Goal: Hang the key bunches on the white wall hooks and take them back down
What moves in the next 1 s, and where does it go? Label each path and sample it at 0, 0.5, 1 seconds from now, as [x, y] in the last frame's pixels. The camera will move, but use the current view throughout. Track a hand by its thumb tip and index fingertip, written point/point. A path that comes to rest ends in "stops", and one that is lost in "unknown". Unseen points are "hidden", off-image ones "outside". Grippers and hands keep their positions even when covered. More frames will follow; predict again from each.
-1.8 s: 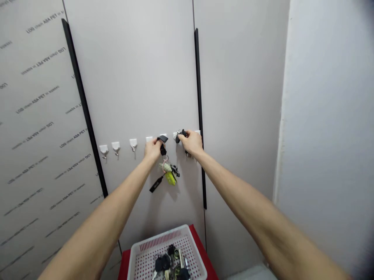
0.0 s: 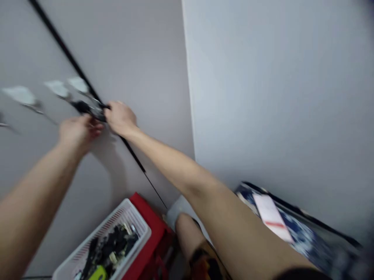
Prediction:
wide black-headed key bunch: [84, 108] [69, 98] [30, 89]
dark key bunch with metal ring: [99, 114] [91, 103] [50, 91]
left hand: [92, 115]/[99, 117] [64, 102]/[69, 109] [24, 97]/[39, 105]
right hand: [105, 109]/[105, 112] [90, 94]/[91, 98] [28, 69]/[34, 80]

